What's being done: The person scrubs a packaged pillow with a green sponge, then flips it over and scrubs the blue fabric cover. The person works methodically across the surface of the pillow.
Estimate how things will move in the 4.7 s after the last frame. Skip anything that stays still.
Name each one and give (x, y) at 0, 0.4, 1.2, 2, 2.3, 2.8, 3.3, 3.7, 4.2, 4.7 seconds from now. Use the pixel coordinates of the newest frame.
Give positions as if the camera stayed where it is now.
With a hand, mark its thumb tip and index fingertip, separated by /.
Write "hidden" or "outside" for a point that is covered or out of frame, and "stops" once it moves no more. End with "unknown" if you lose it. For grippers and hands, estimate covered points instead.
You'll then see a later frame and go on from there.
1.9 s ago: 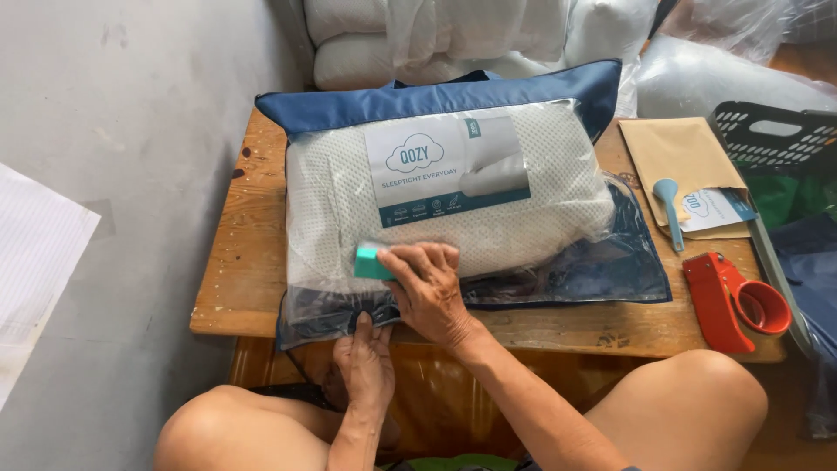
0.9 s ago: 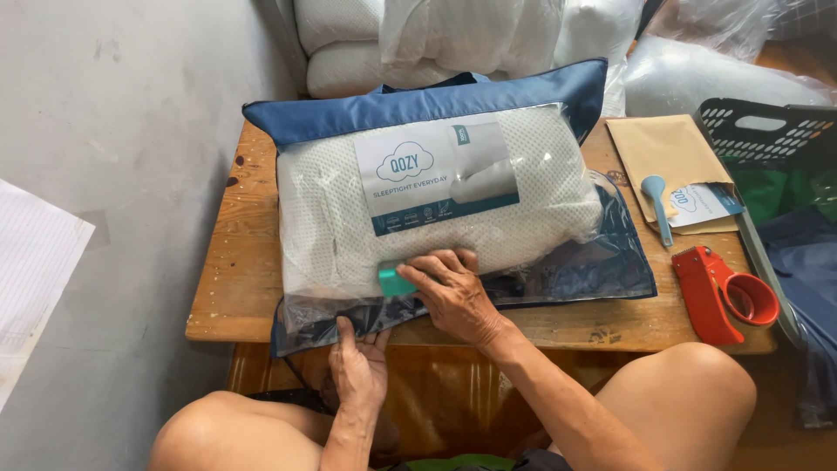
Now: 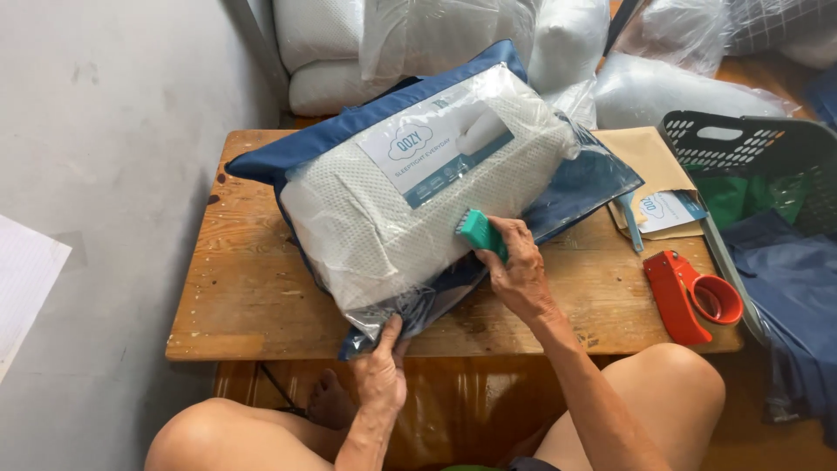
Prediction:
pillow in blue and clear carry bag: (429, 187) (429, 190) (430, 188) (427, 200) (426, 188) (444, 167) stops
green scrubbing sponge brush: (480, 232) (372, 277) (380, 314) (375, 415) (401, 369) (420, 251) (430, 337) (380, 268) (391, 326) (379, 330)
left hand: (398, 319)/(377, 307) (371, 353)/(363, 347) (370, 374)/(373, 403) (403, 307)/(336, 248) (410, 278)/(343, 226) (399, 288)/(321, 254) (377, 309)/(361, 304) (367, 313)/(366, 318) (361, 310)/(362, 315) (368, 322)/(366, 319)
right hand: (481, 252)/(487, 219) (391, 279)/(375, 263) (393, 335)/(380, 295) (384, 410)/(377, 399) (420, 383)/(398, 349) (423, 264)/(419, 237) (444, 348)/(430, 328) (384, 285)/(381, 259) (395, 342)/(388, 313) (385, 349)/(382, 317)

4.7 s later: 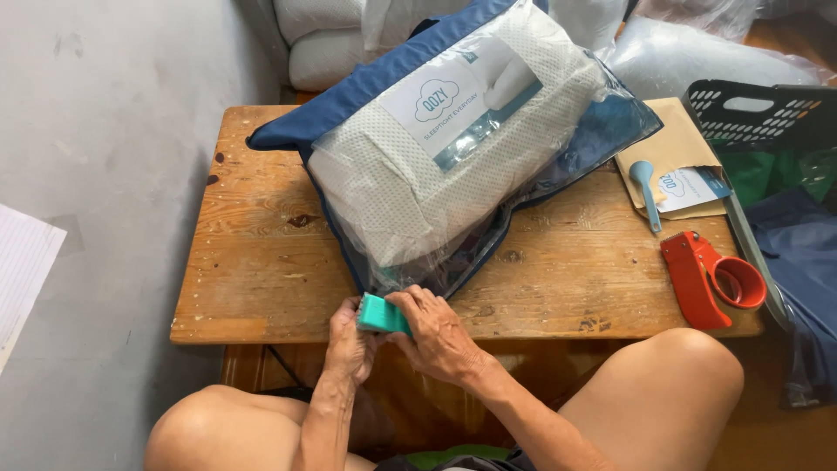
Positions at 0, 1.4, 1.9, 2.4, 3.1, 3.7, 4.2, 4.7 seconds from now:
pillow in blue and clear carry bag: (451, 144) (429, 147) (429, 141) (430, 136) (425, 147) stops
green scrubbing sponge brush: (383, 315) (442, 220) (457, 211) (396, 187) (395, 189) (396, 267) (409, 335) (423, 218)
left hand: (373, 306)/(371, 303) (372, 238)/(356, 250) (350, 250)/(343, 261) (373, 237)/(363, 240) (374, 278)/(375, 289) (369, 284)/(369, 279) (366, 281)/(364, 288) (372, 283)/(370, 275)
right hand: (390, 335)/(387, 302) (434, 240)/(452, 202) (455, 233)/(468, 194) (400, 201)/(403, 170) (401, 201)/(400, 170) (401, 283)/(395, 254) (420, 347)/(410, 318) (425, 235)/(426, 201)

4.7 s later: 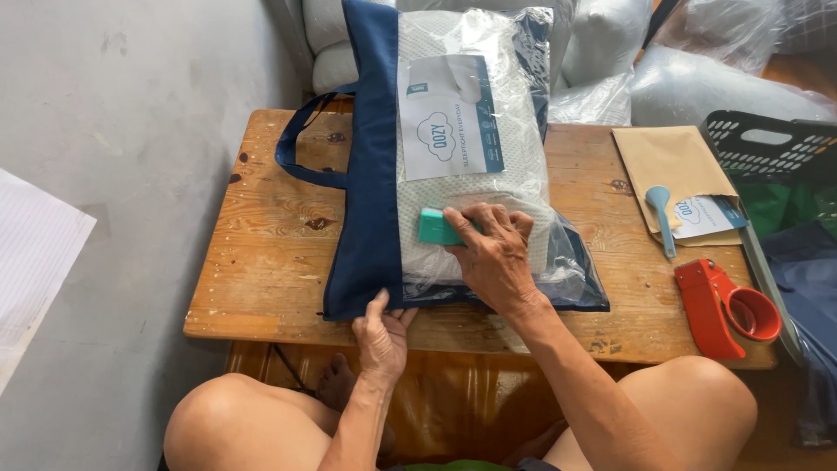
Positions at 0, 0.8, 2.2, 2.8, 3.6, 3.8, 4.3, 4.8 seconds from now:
pillow in blue and clear carry bag: (451, 160) (453, 164) (450, 169) (446, 168) (452, 164) (445, 165) (442, 167) (439, 171)
green scrubbing sponge brush: (442, 228) (441, 307) (471, 312) (494, 200) (499, 343) (511, 294) (502, 278) (502, 337)
left hand: (386, 289)/(384, 281) (382, 286)/(383, 272) (428, 293)/(428, 282) (424, 294)/(420, 322) (464, 296)/(444, 285) (441, 299)/(429, 295) (456, 303)/(446, 300) (453, 308)/(442, 304)
right hand: (443, 245)/(447, 212) (447, 325)/(440, 297) (479, 331)/(474, 302) (505, 213)/(497, 183) (517, 357)/(505, 336) (521, 311)/(508, 287) (506, 293)/(506, 265) (520, 344)/(504, 324)

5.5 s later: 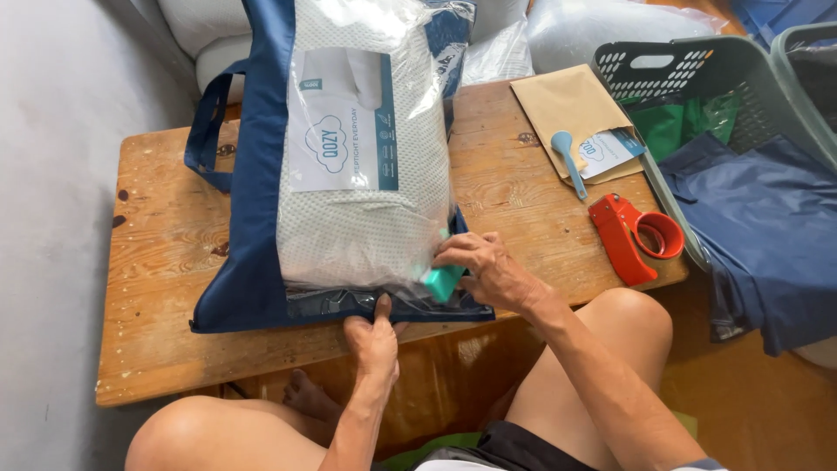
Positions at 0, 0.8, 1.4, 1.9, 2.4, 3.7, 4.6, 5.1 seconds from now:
pillow in blue and clear carry bag: (343, 160) (347, 160) (338, 160) (338, 164) (276, 123) (360, 196) (346, 185) (344, 175)
green scrubbing sponge brush: (445, 279) (427, 304) (366, 221) (411, 192) (384, 220) (465, 232) (370, 201) (378, 27)
left hand: (384, 303)/(380, 304) (381, 302)/(377, 296) (378, 304)/(353, 339) (252, 262)/(251, 253) (326, 242)/(321, 250) (319, 265)/(239, 221) (396, 262)/(285, 212) (414, 274)/(290, 213)
right hand: (454, 287)/(437, 268) (438, 315)/(423, 291) (375, 241)/(362, 200) (407, 212)/(413, 173) (375, 207)/(361, 208) (438, 251)/(463, 222) (371, 220)/(349, 196) (375, 36)/(372, 10)

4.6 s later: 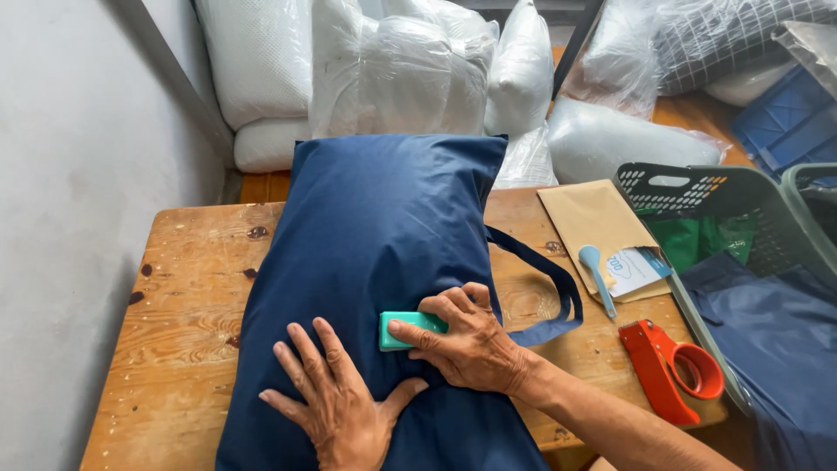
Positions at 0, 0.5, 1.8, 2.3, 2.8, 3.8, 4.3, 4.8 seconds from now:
pillow in blue and clear carry bag: (379, 294) (376, 281) (352, 297) (360, 292) (355, 301) (353, 295) stops
green scrubbing sponge brush: (411, 330) (418, 137) (393, 130) (300, 366) (356, 132) (328, 130) (243, 363) (323, 129)
left hand: (423, 379)/(315, 323) (440, 390)/(320, 325) (427, 393)/(290, 387) (440, 399)/(290, 389) (443, 394)/(297, 390) (330, 408)/(309, 392) (385, 396)/(308, 393) (333, 407)/(314, 390)
right hand: (409, 349)/(391, 326) (416, 146)/(413, 122) (394, 132)/(391, 119) (308, 383)/(283, 371) (361, 128)/(354, 120) (340, 131)/(331, 125) (256, 369)/(231, 369) (336, 127)/(321, 127)

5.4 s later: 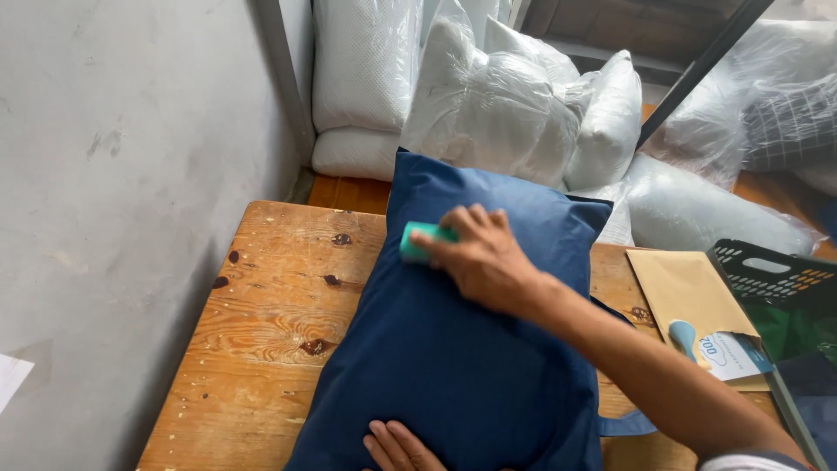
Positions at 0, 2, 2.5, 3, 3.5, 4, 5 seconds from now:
pillow in blue and clear carry bag: (458, 327) hidden hidden (477, 330) (478, 370) (469, 382) (481, 431)
green scrubbing sponge brush: (425, 242) (545, 185) (550, 435) (558, 186) outside (473, 460) (377, 422)
right hand: (437, 256)/(412, 239) (551, 196)/(547, 169) (554, 461)/(541, 436) (561, 198)/(567, 164) outside outside/(470, 440) (393, 440)/(382, 406)

